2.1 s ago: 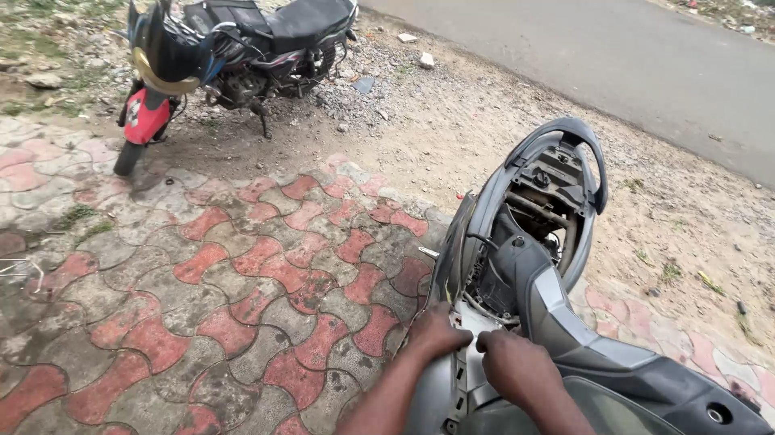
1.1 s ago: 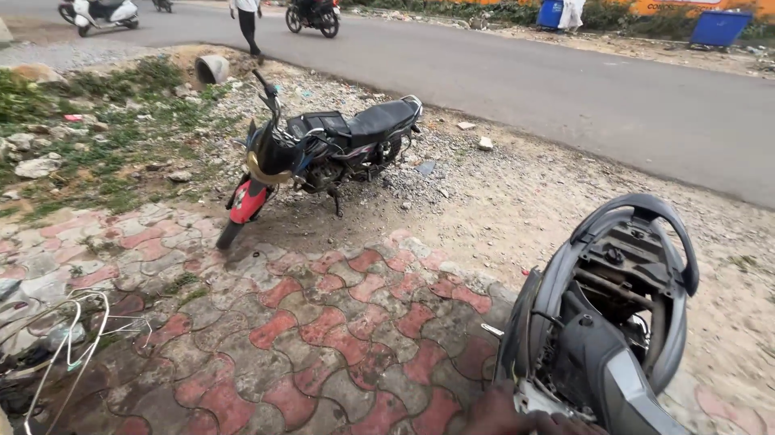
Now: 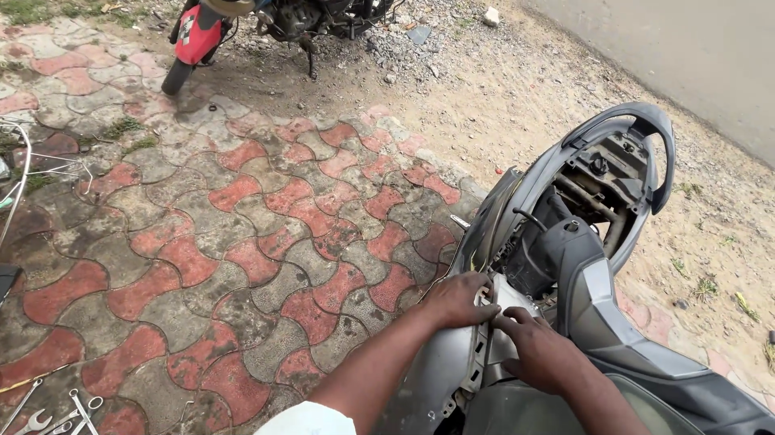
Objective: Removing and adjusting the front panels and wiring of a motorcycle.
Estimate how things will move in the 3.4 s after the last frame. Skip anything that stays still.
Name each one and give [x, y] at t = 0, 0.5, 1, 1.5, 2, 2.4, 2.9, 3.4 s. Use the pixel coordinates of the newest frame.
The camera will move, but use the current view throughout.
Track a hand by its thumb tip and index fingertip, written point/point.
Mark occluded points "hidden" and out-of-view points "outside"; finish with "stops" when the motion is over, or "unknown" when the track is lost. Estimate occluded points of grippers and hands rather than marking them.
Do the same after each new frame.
silver scooter front fairing panel: [436, 377] [440, 379] [431, 378] [442, 376] [446, 378] [439, 385] [446, 403] [442, 417]
left hand: [496, 311]/[487, 289] [495, 312]/[480, 290] [487, 306]/[472, 285] [497, 305]/[484, 285] [477, 320]/[465, 298] [471, 344]/[435, 318] [477, 357]/[443, 328] [482, 336]/[457, 322]
right hand: [512, 364]/[496, 321] [515, 374]/[493, 354] [517, 372]/[507, 368] [511, 368]/[507, 364] [510, 376]/[502, 370] [499, 360]/[493, 332] [504, 290]/[509, 271] [495, 307]/[496, 310]

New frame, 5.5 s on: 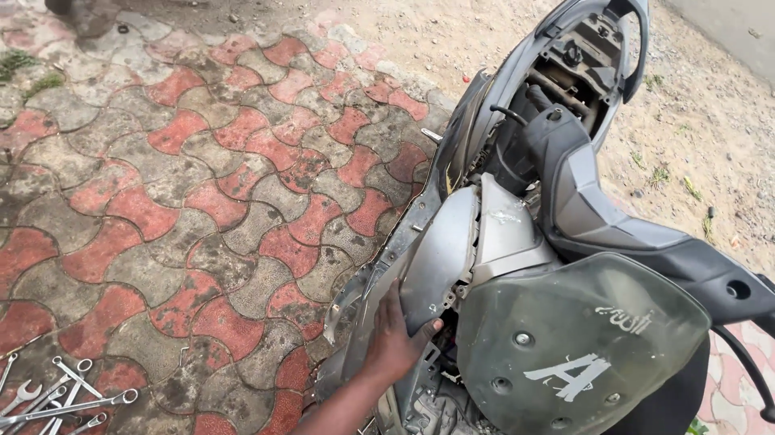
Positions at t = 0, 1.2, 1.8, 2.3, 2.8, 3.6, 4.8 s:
silver scooter front fairing panel: [418, 290] [428, 276] [424, 263] [412, 295] [583, 380] [592, 378] [613, 379]
left hand: [438, 323]/[389, 276] [442, 289]/[426, 235] [435, 296]/[421, 237] [414, 339]/[410, 305] [546, 389]/[530, 369] [586, 367]/[580, 366] [589, 373]/[581, 368]

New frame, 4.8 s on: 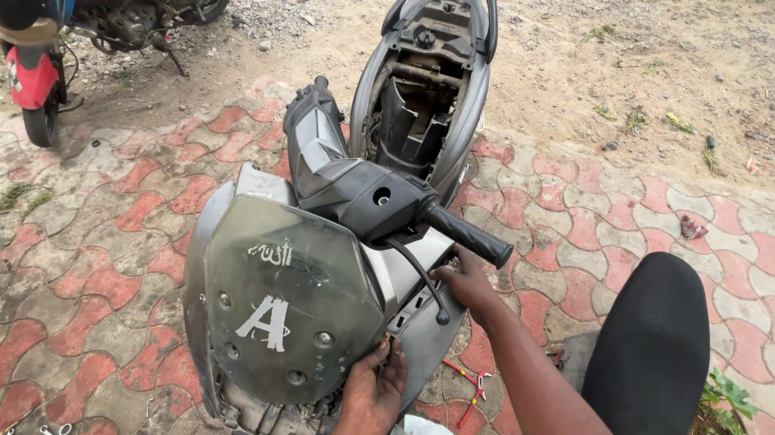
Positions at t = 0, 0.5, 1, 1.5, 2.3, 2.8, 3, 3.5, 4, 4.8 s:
silver scooter front fairing panel: [419, 348] [421, 349] [419, 351] [418, 349] [404, 374] [377, 393] [360, 392] outside outside [366, 420]
left hand: [385, 347]/[383, 343] [372, 345]/[374, 342] stops
right hand: [433, 274]/[438, 257] [434, 273]/[443, 255] [439, 269]/[449, 251] [436, 266]/[449, 254] [438, 294]/[445, 286] [428, 311]/[435, 302] [420, 307]/[429, 299] [446, 309]/[438, 309] [449, 306]/[438, 300] [454, 304]/[436, 307]

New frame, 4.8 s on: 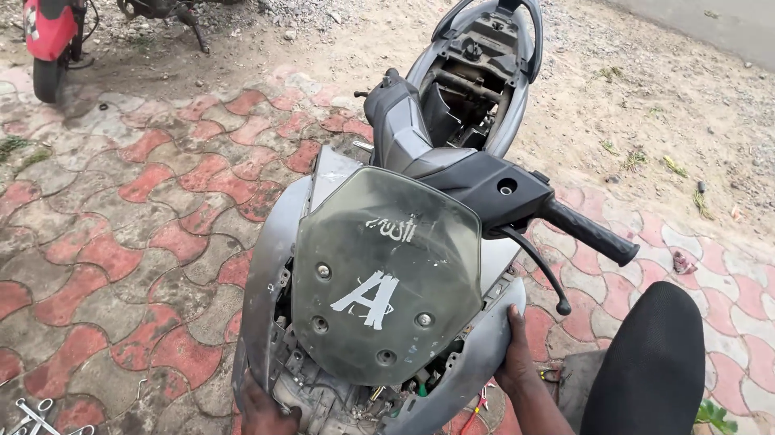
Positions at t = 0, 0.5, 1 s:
silver scooter front fairing panel: [418, 411] [396, 429] [394, 429]
right hand: [515, 304]/[485, 307] [513, 286]/[486, 292] [514, 287]/[490, 290]

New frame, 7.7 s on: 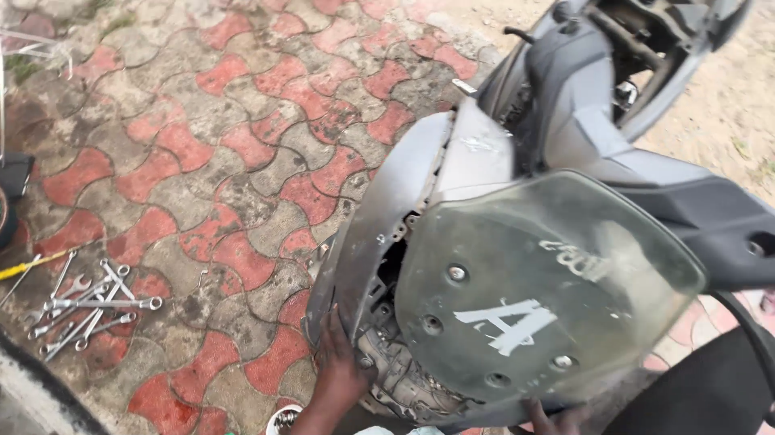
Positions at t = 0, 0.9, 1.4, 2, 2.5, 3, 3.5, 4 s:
silver scooter front fairing panel: [406, 393] [500, 391] [475, 392] [398, 389] [396, 402] [455, 402] [478, 378] [483, 381]
left hand: [374, 368]/[332, 304] [479, 419]/[469, 375] [461, 397]/[452, 368] [374, 368]/[383, 350] [363, 392]/[378, 361] [453, 367]/[452, 331] [466, 361]/[454, 332] [468, 363]/[462, 338]
right hand: [522, 392]/[563, 386] [514, 403]/[529, 383] [516, 396]/[530, 375] [509, 344]/[525, 356] [506, 366]/[529, 383] [514, 407]/[533, 396] outside outside

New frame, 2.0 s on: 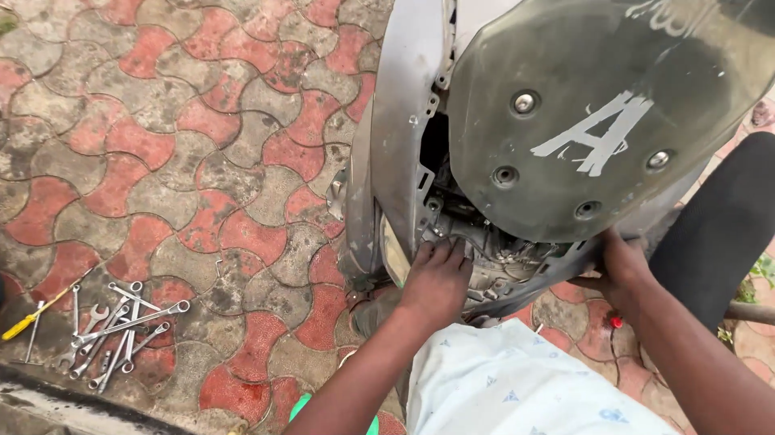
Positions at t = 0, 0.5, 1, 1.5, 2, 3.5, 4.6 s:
silver scooter front fairing panel: [484, 296] [489, 307] [544, 293] [556, 266] [565, 267] [577, 256] [566, 245]
left hand: [457, 281]/[461, 261] [453, 306]/[461, 271] [531, 261]/[521, 226] [544, 251]/[521, 227] [549, 251]/[535, 229] [563, 247]/[542, 208] [550, 233]/[528, 197]
right hand: [592, 218]/[604, 230] [597, 240]/[617, 253] [611, 279]/[618, 267] [626, 370]/[616, 363] [617, 352]/[608, 342] [615, 351]/[603, 345] [641, 340]/[633, 335]

